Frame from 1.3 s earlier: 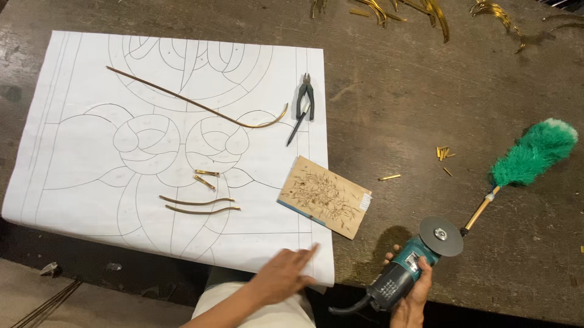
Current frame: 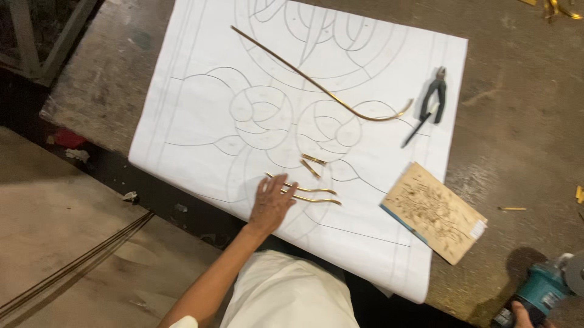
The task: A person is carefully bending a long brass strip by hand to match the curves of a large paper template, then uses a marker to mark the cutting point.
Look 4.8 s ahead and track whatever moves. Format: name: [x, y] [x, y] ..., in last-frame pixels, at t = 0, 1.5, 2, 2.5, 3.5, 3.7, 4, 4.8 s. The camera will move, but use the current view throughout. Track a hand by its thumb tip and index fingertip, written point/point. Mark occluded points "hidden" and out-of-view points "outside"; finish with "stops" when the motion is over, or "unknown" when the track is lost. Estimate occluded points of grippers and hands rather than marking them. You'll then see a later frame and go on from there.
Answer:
bunch of short brass strips: [304, 194] [285, 192] [275, 191] [271, 201] [285, 213] [290, 215] [300, 200] [318, 191]
left hand: [294, 206]/[297, 191] [267, 200]/[279, 197] [264, 199]/[276, 198] [260, 208]/[276, 203] [280, 217]/[293, 205] [284, 219]/[297, 210] [284, 210]/[285, 192] [259, 189]/[245, 164]
right hand: [503, 281]/[536, 300] [323, 179]/[324, 176] [294, 194]/[293, 188] [285, 211]/[278, 205] [292, 230]/[292, 227] [294, 231]/[295, 230] [305, 225]/[305, 221] [323, 208]/[326, 206]

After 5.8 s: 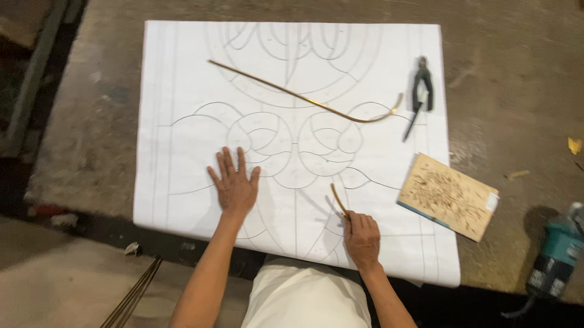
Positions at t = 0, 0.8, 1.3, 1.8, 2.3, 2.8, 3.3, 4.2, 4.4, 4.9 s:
bunch of short brass strips: [341, 205] [343, 208] [339, 206] [339, 207] [338, 204] [339, 204] [339, 203] [381, 202] stops
left hand: [259, 173]/[240, 154] [256, 176]/[236, 157] [261, 181]/[240, 164] [265, 190]/[242, 173] [268, 197]/[246, 178] [270, 197]/[247, 178] [270, 198]/[247, 179] [265, 198]/[235, 180] [252, 196]/[220, 189] [253, 199]/[232, 196]
right hand: [347, 222]/[347, 217] [349, 224]/[349, 224] [347, 224]/[347, 221] [345, 223]/[347, 220] [345, 222]/[346, 218] [347, 222]/[347, 217] [348, 223]/[347, 218] [383, 218]/[387, 216] stops

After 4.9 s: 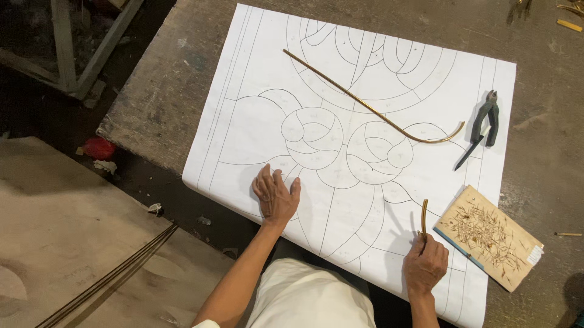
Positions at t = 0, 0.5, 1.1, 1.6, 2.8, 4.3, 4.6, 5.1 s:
bunch of short brass strips: [423, 225] [423, 224] [425, 223] [424, 222] [424, 220] outside outside outside
left hand: [297, 185]/[279, 176] [299, 183]/[277, 170] [300, 182]/[281, 170] [300, 181]/[283, 170] [301, 182]/[282, 166] [437, 323]/[422, 298] outside/[514, 316] outside
right hand: [422, 239]/[426, 241] [422, 239]/[426, 240] [422, 238]/[427, 239] [423, 237]/[424, 239] [424, 237]/[426, 238] outside outside outside

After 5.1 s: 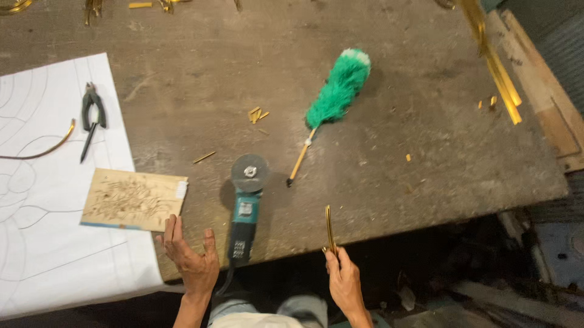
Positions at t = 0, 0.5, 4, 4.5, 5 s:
bunch of short brass strips: [330, 233] [382, 214] hidden hidden hidden
left hand: [208, 236]/[180, 224] [299, 122]/[279, 99] unknown
right hand: [330, 259]/[326, 263] [376, 236]/[371, 243] [185, 295]/[179, 279] [164, 258]/[175, 233] [166, 255]/[171, 232]

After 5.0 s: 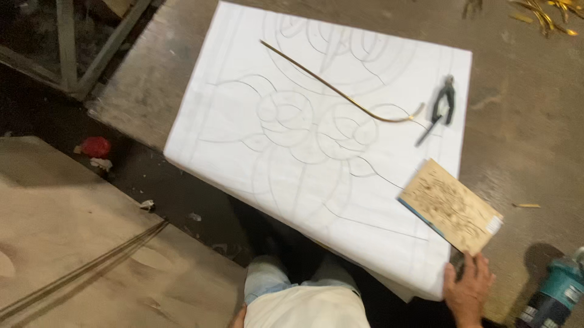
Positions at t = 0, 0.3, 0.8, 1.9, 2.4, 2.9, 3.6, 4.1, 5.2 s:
long brass strip: [341, 94] [341, 94] [341, 94] [341, 94] [326, 68] [306, 66] [269, 99] [263, 101] [258, 105]
left hand: [243, 294]/[240, 301] [204, 219]/[194, 210] [254, 131]/[245, 111] [263, 116]/[252, 89] [259, 106]/[250, 89] [221, 68]/[228, 59] [216, 71]/[217, 70] [215, 65]/[219, 67] [216, 66]/[218, 67]
right hand: [447, 266]/[466, 251] [419, 248]/[443, 244] [344, 211]/[362, 199] [341, 148]/[357, 145] [321, 67]/[323, 68] [295, 64]/[296, 70] [260, 102]/[265, 95] [265, 107]/[264, 106] [263, 118]/[262, 116]

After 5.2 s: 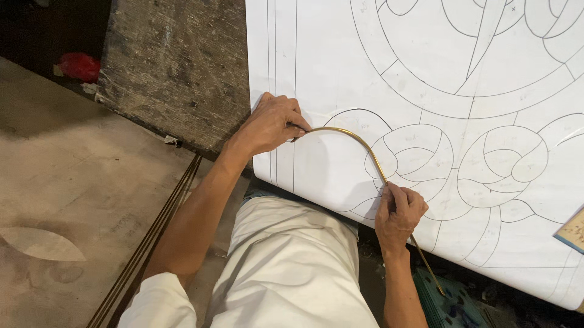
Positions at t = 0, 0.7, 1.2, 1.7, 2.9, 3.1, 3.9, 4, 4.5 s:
long brass strip: [384, 180] [388, 168] [394, 171] [398, 174] [402, 181] stops
left hand: [305, 136]/[308, 136] [309, 132]/[312, 135] [310, 134]/[312, 136] [311, 136]/[315, 136] [363, 152]/[366, 135] [363, 152]/[363, 137] [360, 139]/[362, 137] [359, 138]/[361, 136] [365, 146]/[357, 127]
right hand: [389, 191]/[388, 189] [385, 169]/[382, 165] [388, 169]/[384, 165] [389, 169]/[386, 164] stops

